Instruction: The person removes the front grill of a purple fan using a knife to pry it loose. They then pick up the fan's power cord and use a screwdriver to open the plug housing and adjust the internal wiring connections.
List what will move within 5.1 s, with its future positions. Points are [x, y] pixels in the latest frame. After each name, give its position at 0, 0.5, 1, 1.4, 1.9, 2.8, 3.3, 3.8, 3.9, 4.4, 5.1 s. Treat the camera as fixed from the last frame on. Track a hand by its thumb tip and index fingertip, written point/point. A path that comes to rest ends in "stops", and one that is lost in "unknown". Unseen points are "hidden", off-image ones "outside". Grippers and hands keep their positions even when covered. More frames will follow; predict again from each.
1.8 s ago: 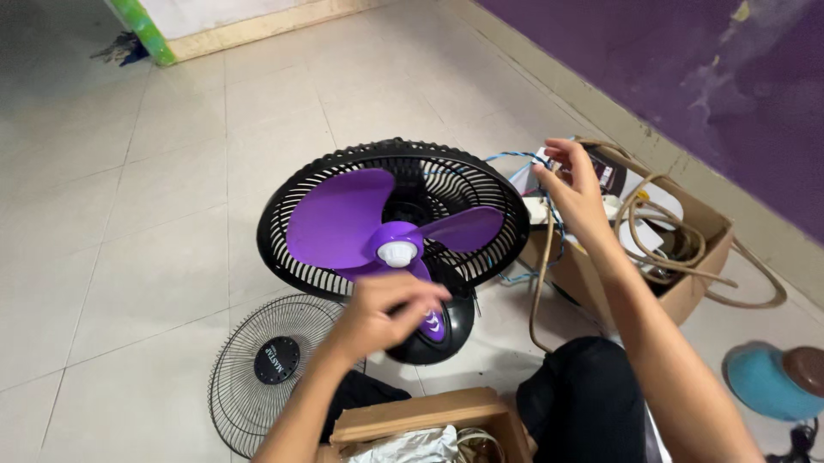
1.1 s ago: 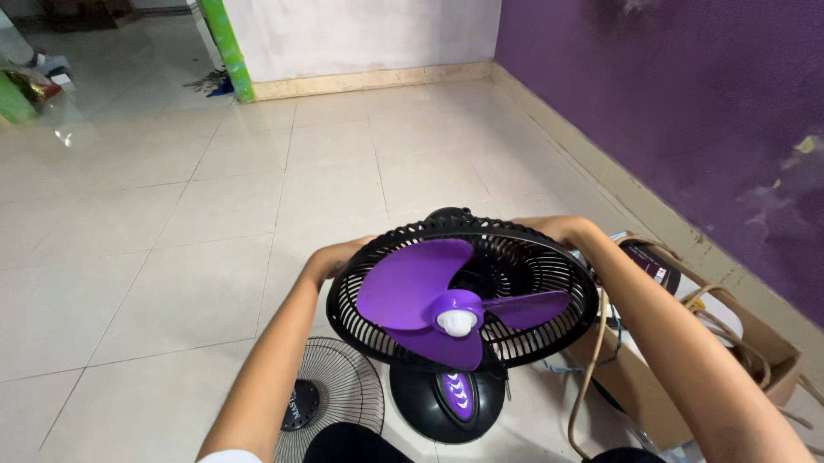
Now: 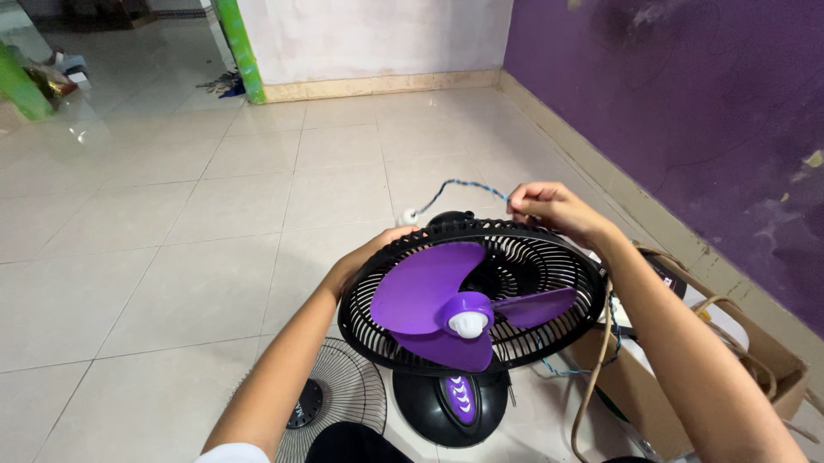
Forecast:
white plug housing: [409, 216] [399, 153] [333, 177] [408, 333] [368, 345] [485, 378] [478, 371] [487, 380] [488, 385] [491, 392] [487, 397]
black plug insert with metal pins: hidden hidden [291, 161] [393, 309] [356, 327] [441, 343] [488, 352] [499, 366] [501, 371] [505, 381] [504, 388]
blue and black twisted power cord: [483, 188] [491, 182] [526, 320] outside outside [563, 458] [490, 458] [493, 442] [491, 441] [504, 439] [492, 430]
white power strip: [619, 313] [619, 313] [619, 313] [619, 313] [619, 313] [619, 313] [619, 313] [619, 313] [619, 313] [619, 313] [637, 291]
left hand: [420, 240]/[429, 246] [397, 136]/[433, 154] [430, 185]/[450, 217] [440, 366]/[459, 368] [384, 370]/[400, 381] [468, 411]/[474, 414] [467, 398]/[475, 415] [471, 403]/[479, 425] [473, 406]/[480, 424] [473, 414]/[476, 427] [468, 419]/[471, 427]
right hand: [516, 203]/[513, 213] [548, 205]/[540, 215] [609, 335]/[607, 332] outside outside [489, 445]/[495, 445] [498, 436]/[503, 437] [504, 414]/[506, 384] [499, 404]/[502, 375] [565, 337]/[556, 324] [583, 283]/[573, 278]

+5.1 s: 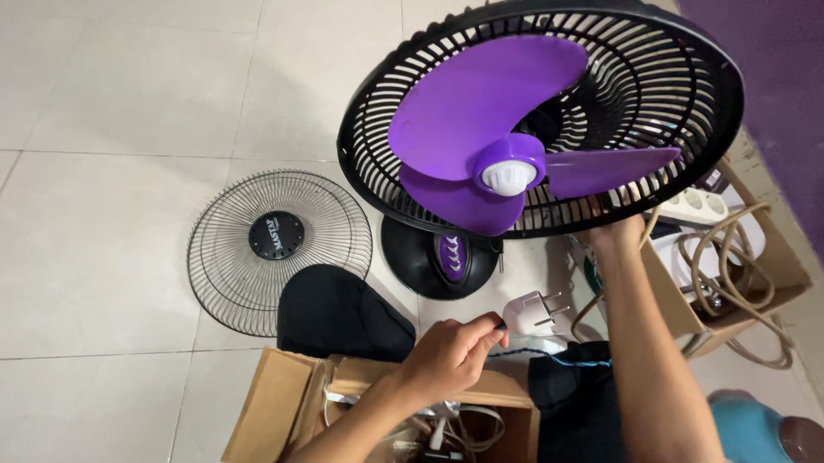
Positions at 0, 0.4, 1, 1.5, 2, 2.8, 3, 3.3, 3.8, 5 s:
white plug housing: [528, 314] [528, 315] [526, 317] [509, 290] [510, 289] [488, 302] [465, 289] [401, 290] [378, 303] [477, 389]
black plug insert with metal pins: [554, 307] [553, 311] [534, 288] [519, 271] [514, 267] [470, 285] [453, 266] [430, 264] [388, 261] [453, 281]
blue and black twisted power cord: [528, 351] [528, 356] [533, 385] [560, 396] [628, 366] [539, 363] [541, 373] [467, 391] [440, 401] [554, 401]
white power strip: [682, 205] [593, 236] [524, 238] [526, 257] stops
black-handled screwdriver: hidden hidden hidden hidden [509, 251] [549, 275] [582, 317] hidden hidden hidden
left hand: [499, 334]/[499, 342] [498, 333]/[497, 344] [493, 329]/[494, 340] [481, 309]/[491, 312] [483, 313]/[484, 327] [485, 320]/[474, 284] [450, 293]/[468, 269] [385, 278]/[429, 281] [372, 279]/[423, 311] [464, 336]/[494, 332]
right hand: [636, 186]/[623, 179] [607, 228]/[597, 228] [540, 255]/[528, 256] [535, 293]/[537, 294] [501, 267]/[510, 251] [538, 286]/[541, 276] [570, 331]/[569, 313] [481, 405]/[481, 381] [462, 426]/[446, 430] [509, 387]/[476, 386]

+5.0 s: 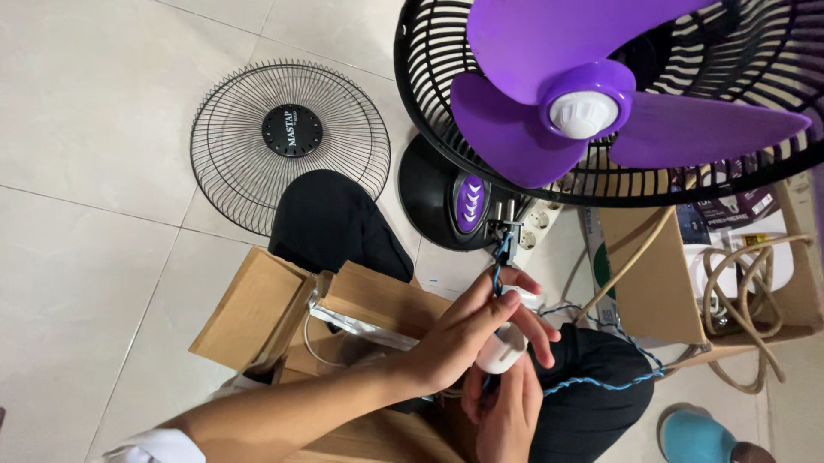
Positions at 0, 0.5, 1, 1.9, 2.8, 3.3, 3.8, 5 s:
white plug housing: [501, 349] [506, 379] [599, 428] [708, 427] [643, 352] stops
black plug insert with metal pins: [505, 225] [450, 192] [505, 216] [524, 270] [517, 304] [504, 320] [498, 330] [530, 342]
blue and black twisted power cord: [579, 381] [482, 350] [505, 387] [537, 419] [531, 378] [513, 392] [498, 421] [513, 448]
black-handled screwdriver: hidden [553, 378] [621, 420] [655, 411] [573, 422] [556, 422] [508, 428] [596, 402]
left hand: [505, 289]/[534, 293] [470, 251]/[492, 259] [497, 276]/[516, 286] [515, 288]/[541, 284] [523, 321]/[551, 280] [494, 285]/[512, 312] [500, 296]/[508, 321] [529, 306]/[529, 334]
right hand: [523, 353]/[485, 344] [487, 380]/[526, 377] [573, 435]/[603, 415] [633, 408]/[670, 410] [530, 411]/[553, 426] [518, 431]/[539, 440] [544, 418]/[520, 432] [629, 431]/[612, 420]

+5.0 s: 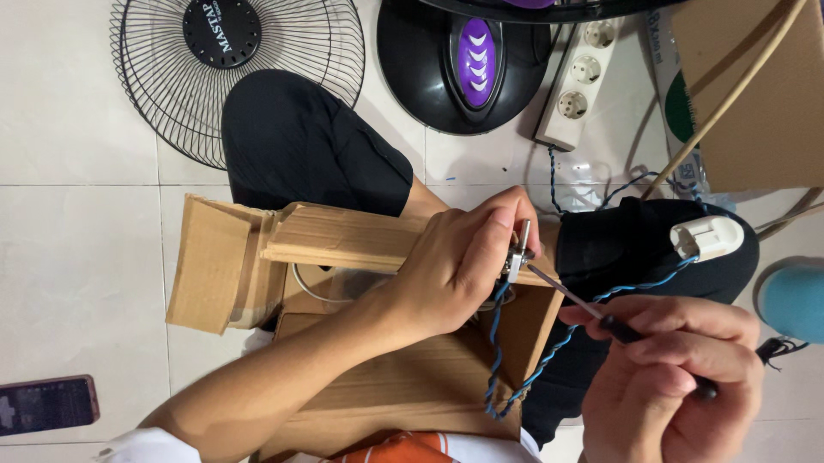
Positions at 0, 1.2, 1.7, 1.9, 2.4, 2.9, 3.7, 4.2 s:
left hand: [507, 204]/[521, 244] [516, 221]/[525, 257] [513, 222]/[520, 257] stops
right hand: [673, 376]/[648, 351] [674, 344]/[721, 349] [638, 339]/[702, 355] [661, 336]/[725, 352] [653, 372]/[716, 375] [658, 374]/[727, 365] [668, 368]/[712, 367] [641, 368]/[687, 382]

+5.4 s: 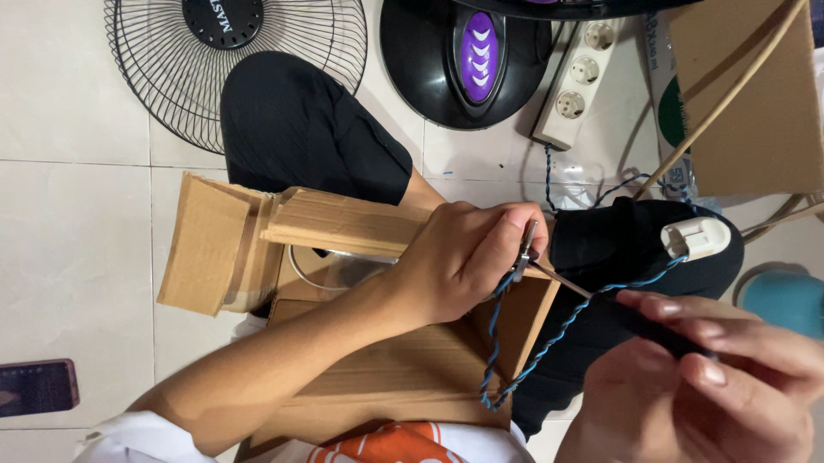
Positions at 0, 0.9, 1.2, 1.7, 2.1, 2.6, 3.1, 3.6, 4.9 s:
black plug insert with metal pins: [524, 256] [524, 247] [523, 244] [523, 243] [526, 241] [522, 238] [519, 227] [530, 251] [536, 237]
blue and black twisted power cord: [492, 404] [496, 399] [495, 398] [495, 399] [496, 399] [497, 399] [502, 394] [488, 386] [509, 346]
black-handled screwdriver: [631, 320] [590, 299] [586, 300] [580, 301] [577, 303] [572, 293] [551, 327] [521, 334] [524, 321]
left hand: [524, 213]/[528, 249] [520, 199]/[533, 223] [516, 196]/[531, 221] [516, 195]/[532, 220] [517, 193]/[531, 218] [511, 190]/[526, 219] [542, 211]/[532, 220] [567, 255]/[543, 245] [547, 187]/[544, 217]
right hand: [661, 338]/[703, 351] [527, 262]/[557, 242] [530, 254]/[551, 246] [531, 249]/[550, 248] [530, 251]/[549, 246] [527, 247]/[545, 247] [567, 249]/[554, 232] [540, 273]/[529, 249] [542, 246]/[518, 241]

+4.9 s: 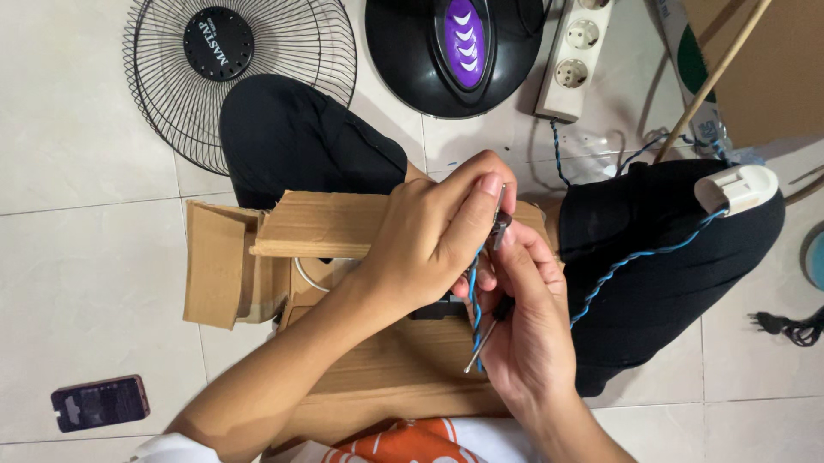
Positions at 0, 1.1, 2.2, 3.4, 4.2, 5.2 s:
black plug insert with metal pins: [498, 225] [467, 202] [484, 216] [486, 212] [494, 215] [496, 216]
blue and black twisted power cord: [476, 341] [477, 377] [468, 389] [472, 386] [483, 377] [493, 374]
black-handled screwdriver: [500, 313] [571, 251] [579, 255] [599, 233] [562, 257] [529, 281]
left hand: [490, 174]/[500, 204] [456, 151]/[479, 191] [477, 178]/[488, 207] [482, 165]/[492, 219] [487, 164]/[495, 193] [489, 168]/[494, 191]
right hand: [512, 233]/[489, 230] [594, 223]/[578, 218] [632, 268]/[625, 241] [658, 262]/[655, 246] [501, 227]/[520, 208] [511, 226]/[515, 220]

